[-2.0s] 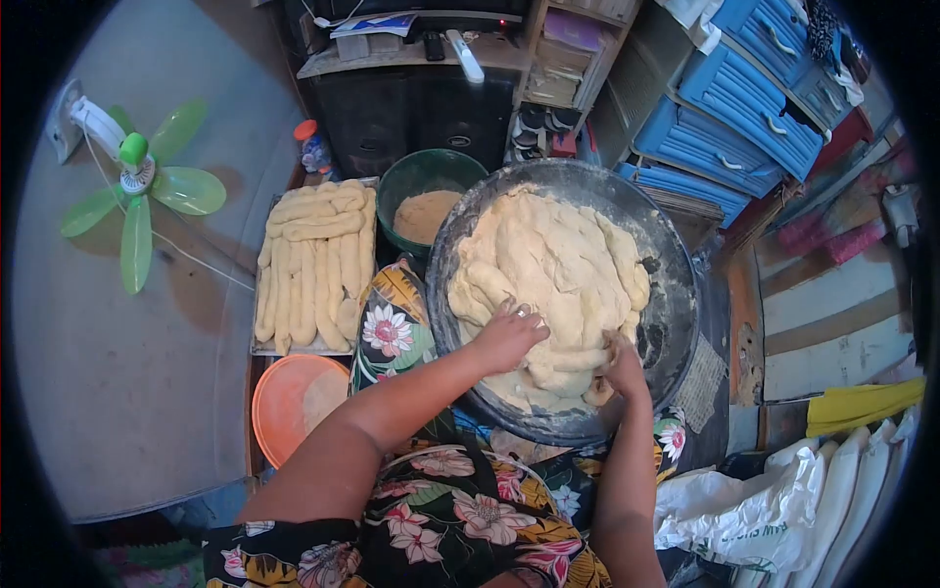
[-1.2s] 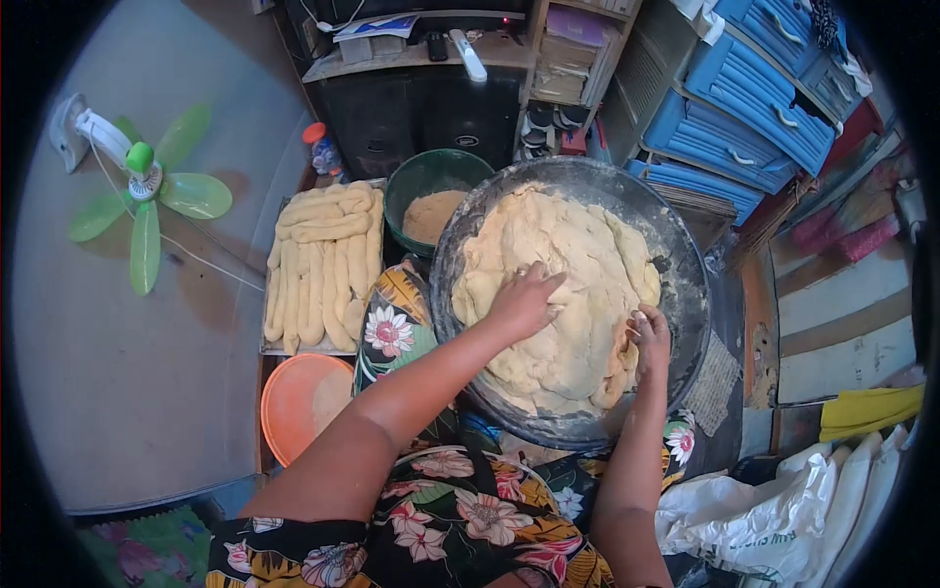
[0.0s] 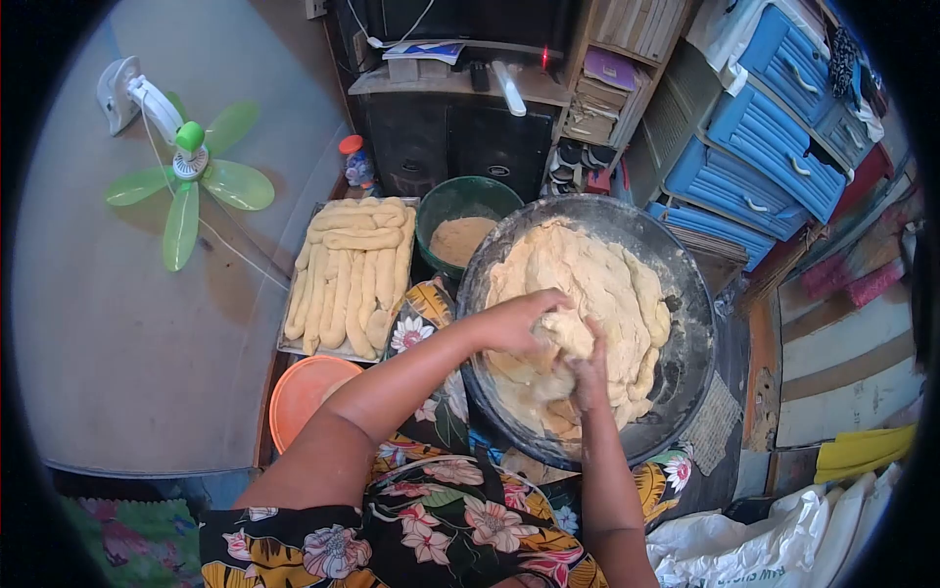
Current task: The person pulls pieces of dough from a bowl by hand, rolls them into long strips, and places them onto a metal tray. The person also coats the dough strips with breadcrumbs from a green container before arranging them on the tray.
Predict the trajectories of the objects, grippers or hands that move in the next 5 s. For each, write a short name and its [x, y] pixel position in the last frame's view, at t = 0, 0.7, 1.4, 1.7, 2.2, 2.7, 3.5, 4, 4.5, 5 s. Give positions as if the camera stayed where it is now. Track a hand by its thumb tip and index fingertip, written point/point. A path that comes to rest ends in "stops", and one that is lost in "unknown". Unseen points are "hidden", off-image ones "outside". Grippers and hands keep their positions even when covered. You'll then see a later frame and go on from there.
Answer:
long dough strip: [566, 335] [651, 305] [573, 192] [580, 269] [614, 156] [508, 297] [270, 263] [317, 254] [313, 238] [351, 269]
left hand: [552, 342]/[564, 317] [655, 341]/[654, 305] outside [588, 227]/[583, 234] [598, 63]/[613, 75] [531, 287]/[540, 300] [234, 248]/[238, 235] [354, 265]/[348, 264] [325, 231]/[324, 222] [292, 269]/[285, 262]
right hand: [557, 362]/[576, 323] [671, 324]/[655, 294] [503, 315]/[523, 301] [603, 275]/[591, 276] [548, 368]/[558, 363] [544, 289]/[557, 270] [346, 272]/[345, 268] [338, 255]/[329, 241] [319, 253]/[316, 236] [412, 272]/[412, 266]

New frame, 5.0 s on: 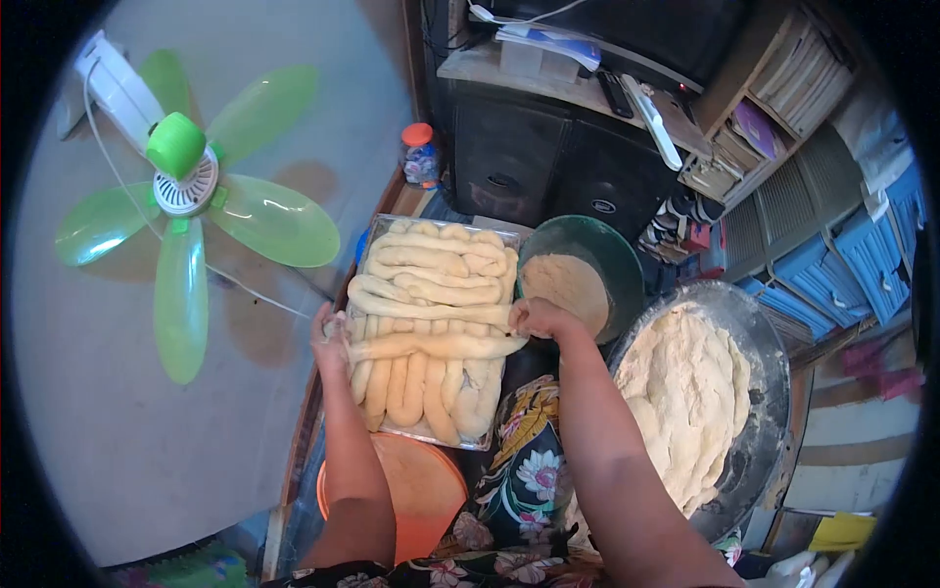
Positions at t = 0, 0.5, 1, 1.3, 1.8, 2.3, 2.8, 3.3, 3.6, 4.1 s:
long dough strip: [433, 329] [420, 324] [405, 318] [408, 319] [421, 312] [411, 323] stops
long dough strip: hidden hidden hidden hidden hidden hidden [751, 413] [766, 413] [811, 434] [690, 416]
left hand: [349, 318]/[337, 305] [322, 279]/[314, 264] [399, 373]/[390, 338] [379, 341]/[375, 310] [420, 338]/[396, 293] [456, 314]/[420, 289] [666, 427]/[671, 393] [673, 424]/[679, 391] [677, 411]/[680, 383] [684, 395]/[679, 362]
right hand: [515, 345]/[510, 330] [476, 334]/[479, 288] [468, 353]/[453, 305] [470, 342]/[454, 305] [454, 343]/[453, 293] [642, 412]/[662, 379] [703, 431]/[732, 405] [788, 411]/[775, 402] [855, 429]/[848, 402] [735, 396]/[737, 393]

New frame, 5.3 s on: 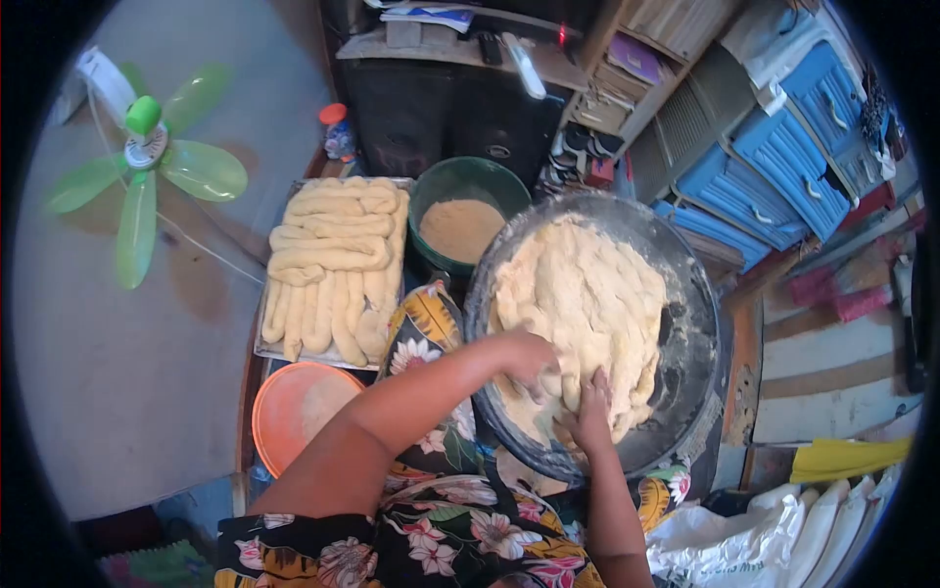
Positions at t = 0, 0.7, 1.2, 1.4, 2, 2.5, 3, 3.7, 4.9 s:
long dough strip: [570, 379] [630, 320] [465, 290] [431, 243] [339, 301] [326, 302] [319, 294] [327, 296] [327, 296]
left hand: [536, 393]/[575, 353] [770, 247]/[749, 191] [341, 189]/[339, 198] [324, 247]/[320, 249] [320, 306]/[324, 294] [293, 306]/[290, 288] [300, 294]/[287, 279] [395, 300]/[383, 265] [533, 376]/[535, 350]
right hand: [566, 411]/[588, 375] [540, 355]/[552, 341] [632, 371]/[618, 316] [506, 249]/[504, 212] [358, 303]/[364, 269] [376, 306]/[370, 283] [365, 312]/[343, 300] [657, 569]/[648, 573] [609, 350]/[628, 330]

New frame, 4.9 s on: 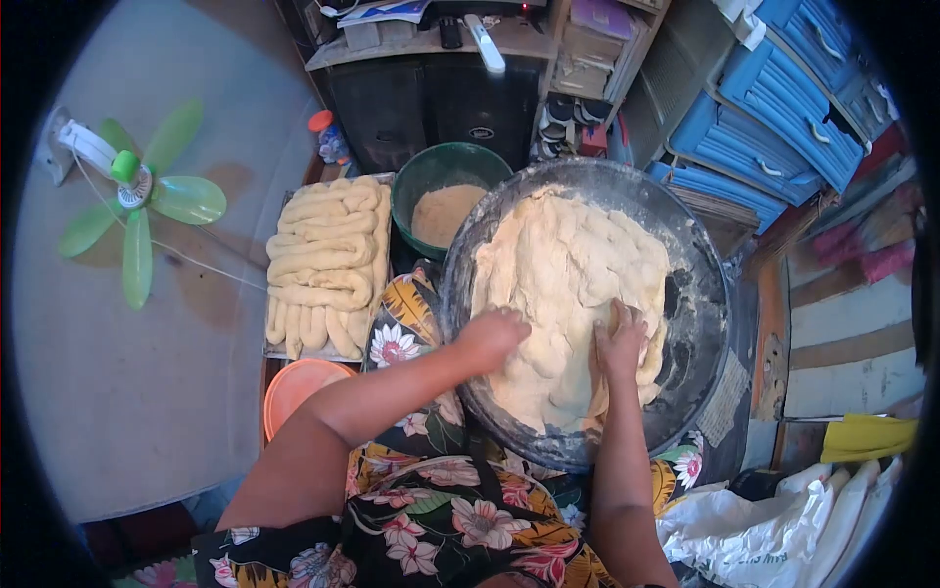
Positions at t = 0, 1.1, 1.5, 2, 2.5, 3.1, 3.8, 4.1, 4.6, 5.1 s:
long dough strip: hidden [545, 256] [538, 243] [555, 296] [597, 343] [578, 351] [548, 343] [534, 335] [564, 362] [583, 297]
left hand: [517, 358]/[517, 331] [538, 306]/[529, 299] [536, 288]/[530, 282] [515, 281]/[518, 253] [534, 309]/[530, 286] [559, 365]/[573, 313] [553, 327]/[539, 325] [541, 318]/[540, 315] [553, 376]/[568, 346] [549, 314]/[548, 286]
right hand: [602, 326]/[621, 304] [559, 237]/[586, 216] [551, 239]/[561, 216] [570, 359]/[575, 330] [619, 395]/[624, 365] [596, 354]/[607, 332] [582, 368]/[593, 322] [556, 359]/[557, 331] [567, 384]/[570, 350] [619, 265]/[628, 252]

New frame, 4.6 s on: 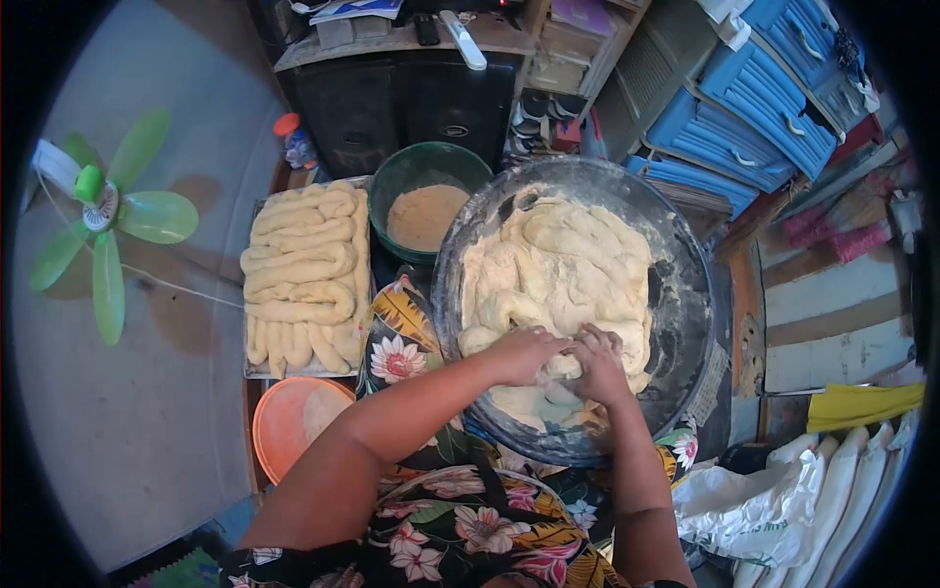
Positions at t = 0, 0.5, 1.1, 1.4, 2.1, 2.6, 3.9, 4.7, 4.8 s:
long dough strip: [561, 360] [574, 291] [592, 337] [579, 327] [608, 340] [608, 356] [593, 193] [266, 234] [134, 268]
left hand: [552, 375]/[564, 345] [545, 315]/[542, 286] [543, 316]/[536, 271] [528, 319]/[525, 288] [529, 336]/[548, 305] [529, 355]/[527, 343] outside unknown
right hand: [565, 381]/[566, 348] [610, 262]/[616, 248] [507, 362]/[515, 329] [614, 346]/[642, 329] [562, 360]/[572, 323] [634, 355]/[634, 326] [582, 331]/[598, 316] [533, 374]/[543, 354] [546, 373]/[552, 342]

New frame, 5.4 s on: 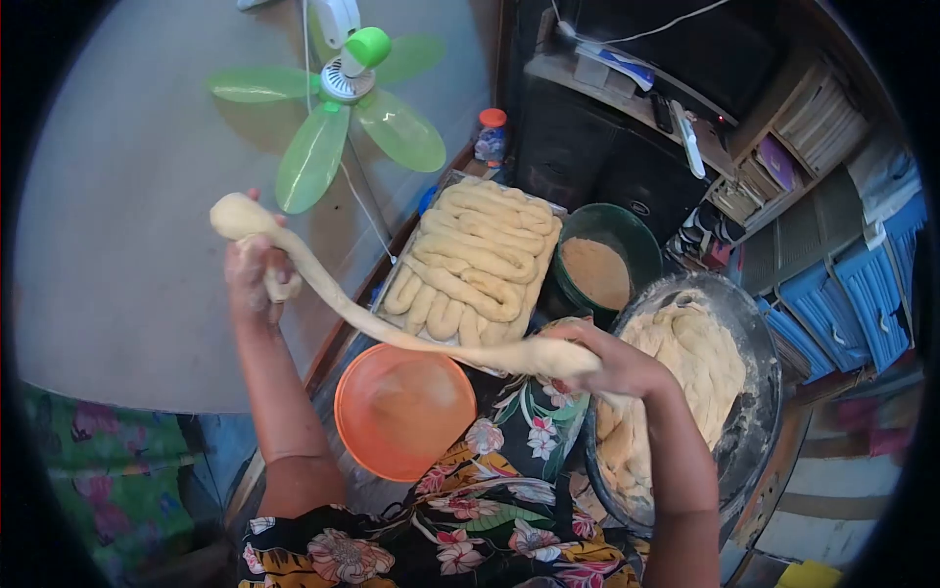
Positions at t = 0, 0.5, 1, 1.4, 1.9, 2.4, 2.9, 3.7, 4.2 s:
long dough strip: [374, 323] [429, 295] [421, 299] [473, 316] [450, 314] [442, 298] [458, 316] stops
long dough strip: hidden hidden hidden hidden hidden hidden [648, 342] [725, 410] [641, 420]
left hand: [251, 239]/[252, 192] [382, 284]/[371, 278] [436, 333]/[441, 323] [441, 278]/[419, 258] [394, 265]/[387, 255] [502, 332]/[490, 296] [622, 332]/[622, 296] [703, 406]/[712, 378] [631, 421]/[654, 403]
right hand: [569, 388]/[550, 342] [510, 330]/[505, 317] [480, 344]/[467, 298] [503, 296]/[499, 294] [511, 320]/[517, 302] [501, 279]/[518, 246] [650, 346]/[671, 329] [747, 439]/[760, 424] [630, 457]/[648, 428]

